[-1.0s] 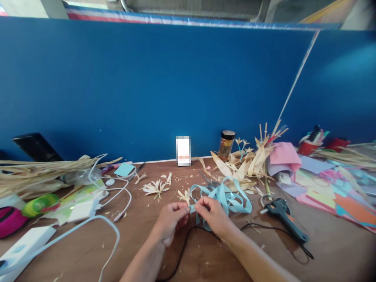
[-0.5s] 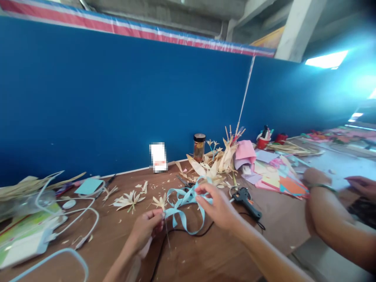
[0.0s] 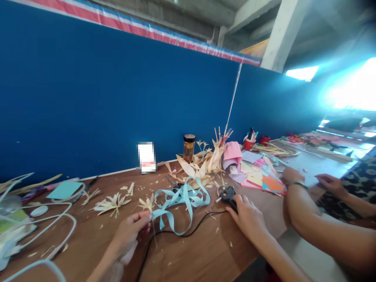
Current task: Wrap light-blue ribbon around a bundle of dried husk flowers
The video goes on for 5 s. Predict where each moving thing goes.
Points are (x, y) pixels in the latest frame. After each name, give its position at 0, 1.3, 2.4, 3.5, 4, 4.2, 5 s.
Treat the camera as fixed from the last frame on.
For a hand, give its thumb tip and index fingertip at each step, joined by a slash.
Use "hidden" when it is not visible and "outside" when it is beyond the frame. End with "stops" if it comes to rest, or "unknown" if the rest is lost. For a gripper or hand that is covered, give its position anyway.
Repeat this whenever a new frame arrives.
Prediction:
dark hot glue gun: (230, 197) (173, 210) (174, 210) (217, 198) (224, 200) stops
right hand: (230, 206)/(234, 203) (181, 211)/(179, 227) (180, 211)/(177, 228) (219, 206)/(220, 200) (219, 205)/(222, 192) (176, 211)/(170, 204) (159, 212)/(158, 222)

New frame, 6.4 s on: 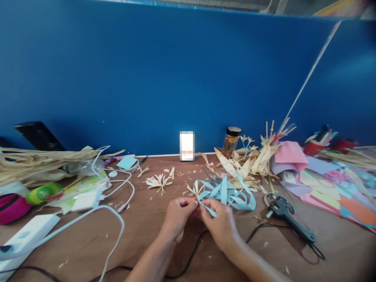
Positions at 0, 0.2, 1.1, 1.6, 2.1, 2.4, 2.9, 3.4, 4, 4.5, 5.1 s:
light-blue ribbon: (226, 193) (226, 194) (226, 194) (226, 193) (226, 193) (226, 193) (226, 193) (226, 194) (230, 196) (232, 198) (225, 191)
dried husk flower bundle: (195, 192) (196, 191) (197, 191) (195, 192) (195, 191) (196, 191) (197, 192) (193, 192) (186, 183) (188, 184) (157, 188)
left hand: (201, 201)/(200, 203) (200, 201)/(200, 203) (202, 202)/(203, 201) (201, 203)/(201, 204) (201, 202)/(198, 204) (199, 203)/(197, 203) (199, 205)/(199, 205) (199, 202)/(195, 203) (191, 192)/(183, 188) (189, 195)/(181, 181) (159, 194)/(150, 184)
right hand: (202, 206)/(199, 208) (203, 206)/(199, 208) (204, 207)/(203, 207) (204, 207)/(202, 207) (205, 208)/(200, 206) (205, 207)/(201, 208) (204, 205)/(203, 211) (202, 209)/(199, 214) (207, 195)/(201, 205) (193, 201)/(188, 204) (245, 151)/(244, 154)

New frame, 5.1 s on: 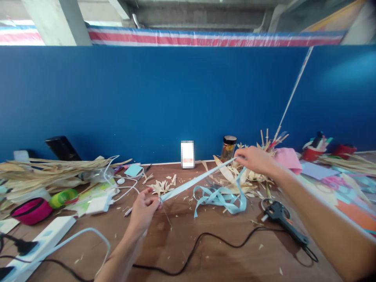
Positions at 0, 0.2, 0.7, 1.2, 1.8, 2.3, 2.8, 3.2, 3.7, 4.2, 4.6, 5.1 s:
light-blue ribbon: (220, 194) (221, 187) (213, 191) (219, 189) (219, 190) (218, 191) (217, 191) (217, 191) (217, 192) (219, 192) (217, 192) (215, 195)
dried husk flower bundle: (160, 192) (158, 191) (175, 188) (186, 190) (188, 192) (191, 188) (188, 191) (185, 192) (187, 192) (190, 189) stops
left hand: (162, 197)/(154, 189) (160, 198)/(151, 190) (177, 198)/(170, 185) (189, 198)/(181, 187) (189, 202)/(178, 187) (190, 198)/(190, 194) (191, 201)/(194, 199) (190, 201)/(190, 201) (190, 201)/(192, 198) (191, 204)/(192, 207) (191, 203)/(193, 199) (191, 203)/(193, 201)
right hand: (237, 158)/(237, 161) (252, 132)/(252, 134) (212, 174)/(205, 168) (189, 200)/(189, 201) (193, 203)/(193, 208) (192, 197)/(194, 204) (192, 202)/(194, 207) (190, 204)/(191, 207) (191, 203)/(193, 207) (193, 199)/(195, 205) (192, 200)/(193, 207) (191, 202)/(193, 209)

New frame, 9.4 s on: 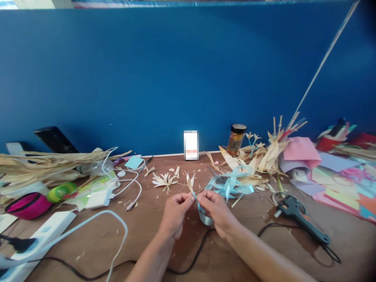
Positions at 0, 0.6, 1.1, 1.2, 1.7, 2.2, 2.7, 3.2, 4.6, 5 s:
right hand: (196, 196)/(200, 202) (198, 206)/(195, 207) (200, 200)/(199, 204) (199, 199)/(199, 203) (196, 199)/(199, 206) (197, 203)/(198, 206) (199, 204)/(198, 206) (198, 204)/(198, 209) (196, 205)/(195, 209) (196, 200)/(196, 204)

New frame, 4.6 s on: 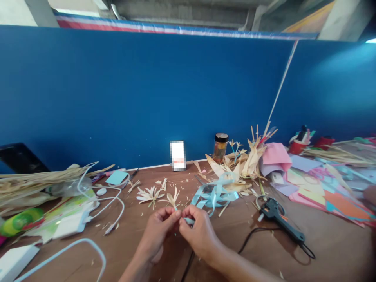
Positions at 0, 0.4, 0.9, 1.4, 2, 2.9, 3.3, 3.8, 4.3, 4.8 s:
left hand: (181, 212)/(178, 216) (182, 212)/(185, 209) (181, 212)/(181, 217) (181, 212)/(179, 221) (179, 210)/(183, 210) (180, 213)/(178, 223) (177, 212)/(176, 219) (177, 213)/(178, 219) (182, 213)/(179, 222) (179, 212)/(179, 219)

